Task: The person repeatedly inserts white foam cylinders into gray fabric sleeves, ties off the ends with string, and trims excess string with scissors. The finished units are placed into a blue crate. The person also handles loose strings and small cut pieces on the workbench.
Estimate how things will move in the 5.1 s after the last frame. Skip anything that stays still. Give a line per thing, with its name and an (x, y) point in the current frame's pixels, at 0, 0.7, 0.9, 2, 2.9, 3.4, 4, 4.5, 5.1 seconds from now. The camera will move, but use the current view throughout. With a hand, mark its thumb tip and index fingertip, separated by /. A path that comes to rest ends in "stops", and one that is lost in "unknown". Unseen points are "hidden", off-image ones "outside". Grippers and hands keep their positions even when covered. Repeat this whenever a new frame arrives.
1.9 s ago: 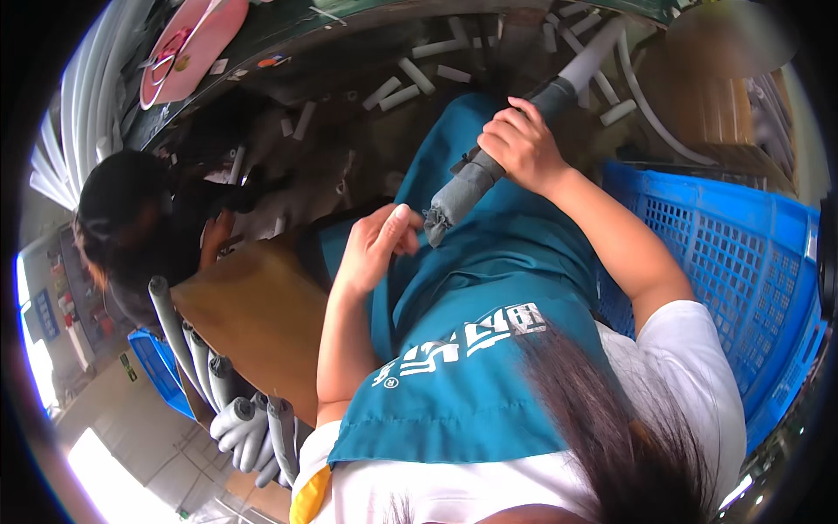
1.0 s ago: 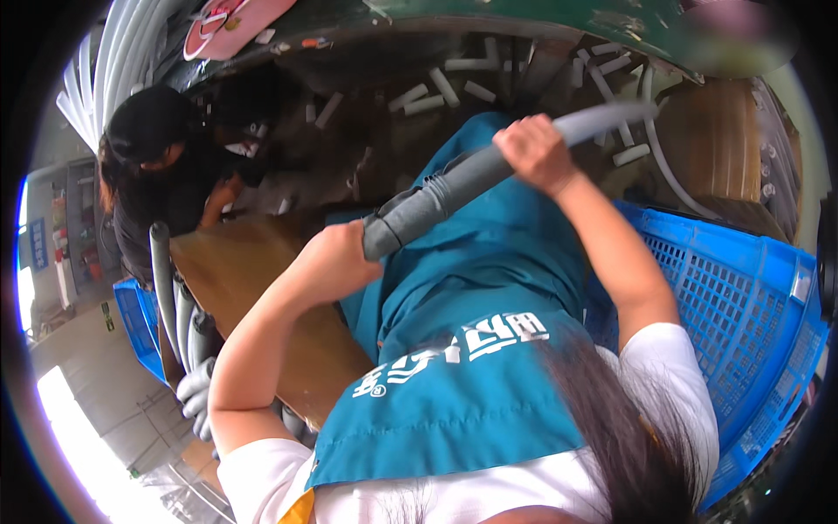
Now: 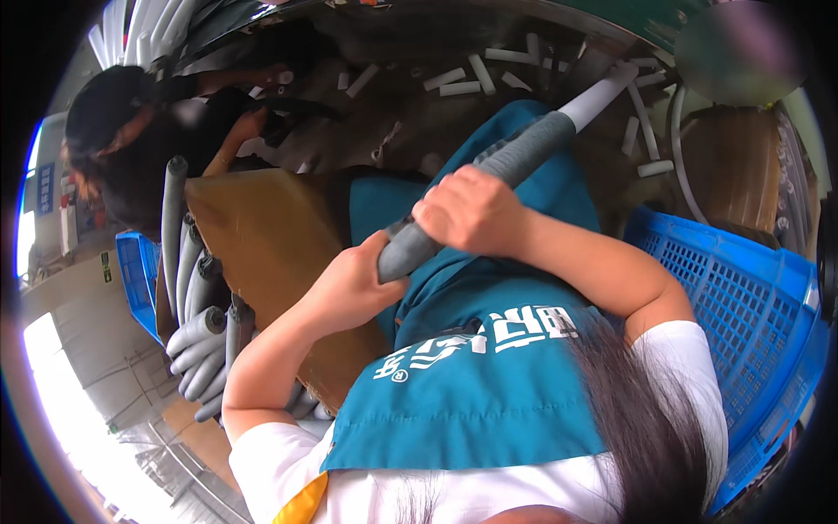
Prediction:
foam tube in gray fabric sleeve: (487, 181) (461, 205) (483, 209) (459, 212) (399, 258) (355, 263) (265, 259) (284, 243) (332, 263)
red-handled scissors: outside outside outside outside outside outside outside (413, 94) (417, 148)
left hand: (405, 287)/(397, 249) (382, 298)/(379, 269) (360, 313)/(359, 278) (311, 362)/(320, 321) (402, 321)/(402, 288) (386, 209)/(397, 219) (218, 191)/(277, 173) (237, 159)/(290, 156) (330, 159)/(361, 152)
right hand: (431, 210)/(435, 205) (473, 172)/(466, 162) (560, 123)/(559, 121) (604, 100)/(604, 91) (458, 143)/(442, 132) (387, 175)/(349, 153) outside (416, 133)/(395, 105) (418, 178)/(411, 157)

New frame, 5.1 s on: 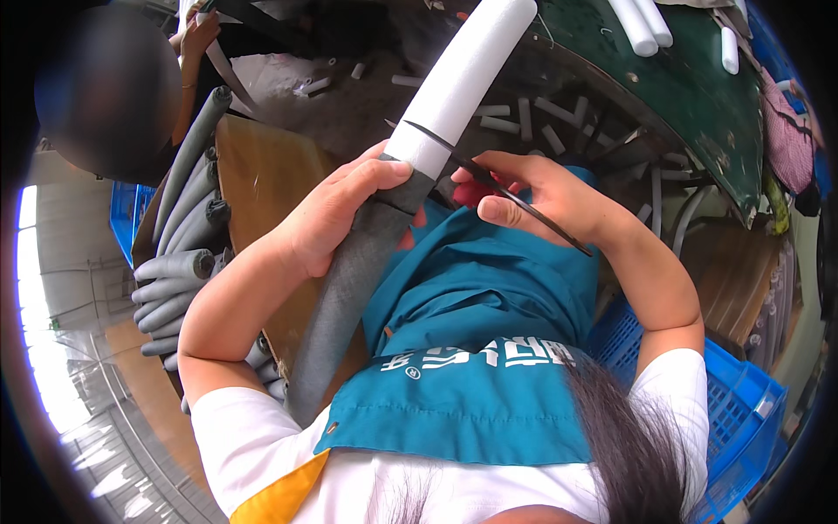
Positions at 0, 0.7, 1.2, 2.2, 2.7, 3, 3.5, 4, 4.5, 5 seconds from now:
foam tube in gray fabric sleeve: (364, 255) (364, 260) (359, 262) (320, 285) (348, 307) (376, 305) (373, 296) (363, 286) (347, 300) (251, 340)
red-handled scissors: (487, 183) (477, 191) (480, 188) (582, 7) stops
short white foam offcut: hidden hidden (431, 118) (385, 125) (633, 154) hidden hidden hidden hidden hidden
left hand: (406, 161)/(423, 162) (430, 166)/(430, 171) (430, 178)/(438, 185) (372, 197)/(415, 177) (379, 255)/(426, 178) (438, 240)/(443, 159) (358, 360)/(376, 305) (355, 351)/(378, 286) (379, 293)/(384, 239) (367, 345)/(377, 300)
right hand: (483, 211)/(466, 184) (465, 209)/(493, 215) (480, 206)/(489, 223) (420, 131)/(362, 99) (623, 148)/(615, 91) (462, 203)/(416, 173) (645, 80)/(654, 94) (489, 228)/(492, 214) (447, 242)/(429, 231) (406, 322)/(383, 303)

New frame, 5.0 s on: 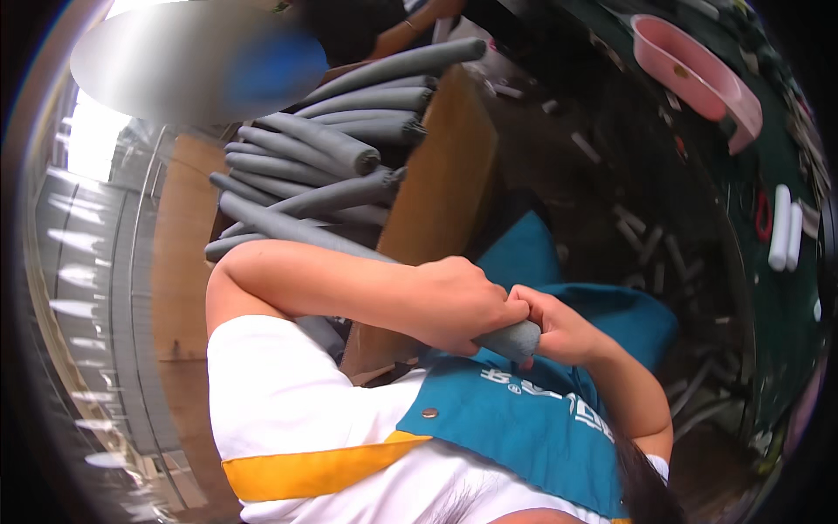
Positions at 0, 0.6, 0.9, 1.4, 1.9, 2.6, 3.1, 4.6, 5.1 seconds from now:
gray fabric sleeve: hidden hidden hidden (625, 20) (614, 11) (596, 118) (621, 212) (733, 288) (598, 244)
left hand: (466, 340)/(503, 313) (461, 136)/(493, 65) (573, 83)/(599, 53) (617, 24)/(624, 9) (619, 1)/(619, 4) (572, 97)/(577, 101) (513, 168)/(551, 178) (585, 284)/(588, 281) (614, 224)/(610, 232)
right hand: (511, 345)/(506, 319) (654, 237)/(648, 237) (671, 258)/(667, 259) (614, 274)/(609, 276) (609, 272)/(605, 274) (650, 134)/(621, 119) (682, 204)/(678, 189) unknown

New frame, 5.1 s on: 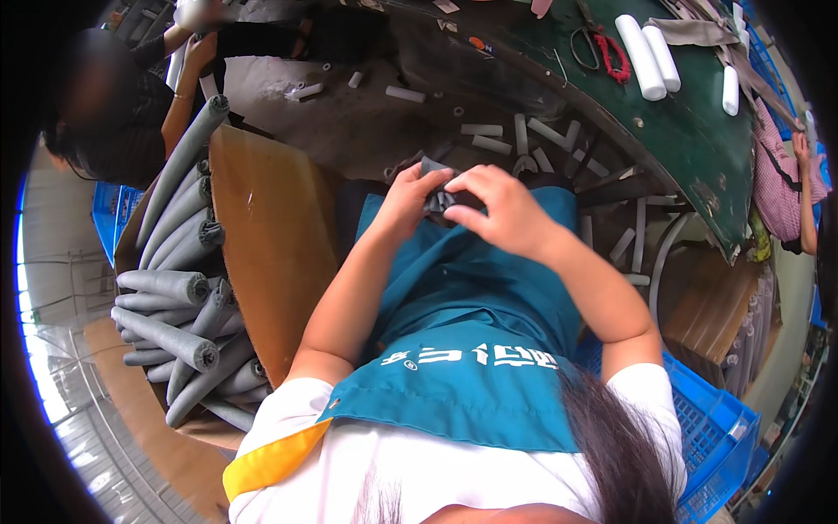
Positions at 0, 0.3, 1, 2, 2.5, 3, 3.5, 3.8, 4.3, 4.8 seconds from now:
gray fabric sleeve: (439, 196) (465, 186) (473, 207) (468, 188) (463, 193) (472, 201) stops
left hand: (444, 164)/(448, 172) (443, 169)/(459, 178) (471, 209)/(465, 206) (467, 199)/(459, 199) (463, 198)/(452, 208) (468, 208)/(457, 207) (465, 199)/(456, 195) (461, 208)/(450, 201) (464, 206)/(455, 200) (466, 203)/(459, 194)
right hand: (462, 205)/(462, 179) (480, 189)/(482, 190) (481, 207)/(485, 208) (473, 198)/(482, 195) (470, 200)/(475, 203) (476, 204)/(486, 202) stops

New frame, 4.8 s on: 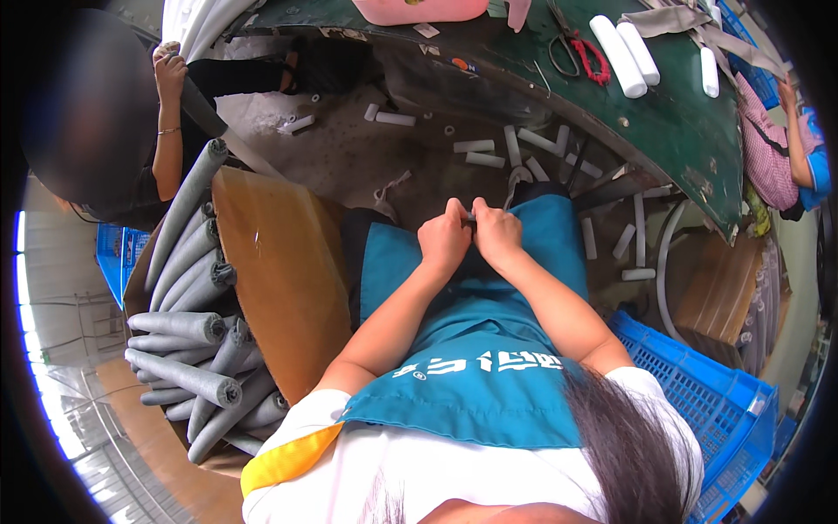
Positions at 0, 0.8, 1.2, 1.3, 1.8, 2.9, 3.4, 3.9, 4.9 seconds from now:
gray fabric sleeve: (469, 219) (425, 177) (435, 158) (435, 158) (426, 155) (396, 163) (379, 188) (362, 215) (369, 211)
long white foam tube: hidden hidden hidden outside outside hidden hidden (560, 346) (445, 238)
left hand: (467, 221)/(459, 214) (419, 158)/(424, 158) (432, 144)/(438, 145) (430, 144)/(437, 145) (427, 140)/(431, 143) (378, 141)/(387, 127) (362, 154)/(368, 140) (344, 197)/(348, 180) (379, 203)/(373, 147)
right hand: (480, 219)/(483, 213) outside outside outside unknown

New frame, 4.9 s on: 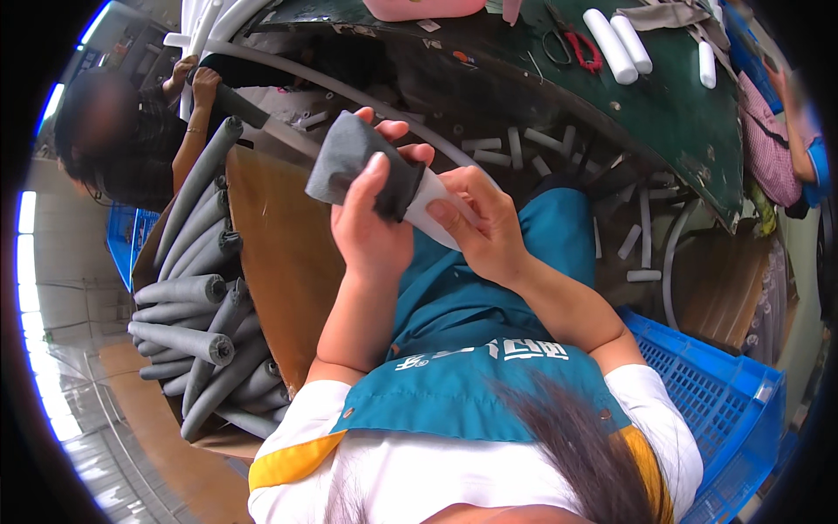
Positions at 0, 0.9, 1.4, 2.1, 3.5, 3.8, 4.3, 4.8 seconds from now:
gray fabric sleeve: (363, 166) (417, 157) (485, 143) (491, 141) (466, 147) (464, 160) (488, 150) (481, 170)
long white foam tube: (439, 210) (467, 221) (495, 219) (495, 210) (496, 225) (501, 231) (502, 226) (506, 238)
left hand: (370, 157)/(369, 113) (440, 158)/(443, 116) (470, 195)/(459, 161) (470, 172)/(473, 157) (404, 139)/(488, 120) (476, 179)/(491, 142) (481, 180)/(469, 151) (481, 210)/(490, 200)
right hand: (430, 211)/(439, 198) (474, 195)/(464, 162) (493, 178)/(496, 171) (478, 210)/(499, 178) (498, 180)/(488, 153) (507, 177)/(506, 169) (501, 189)/(508, 177) (517, 178)/(517, 175)

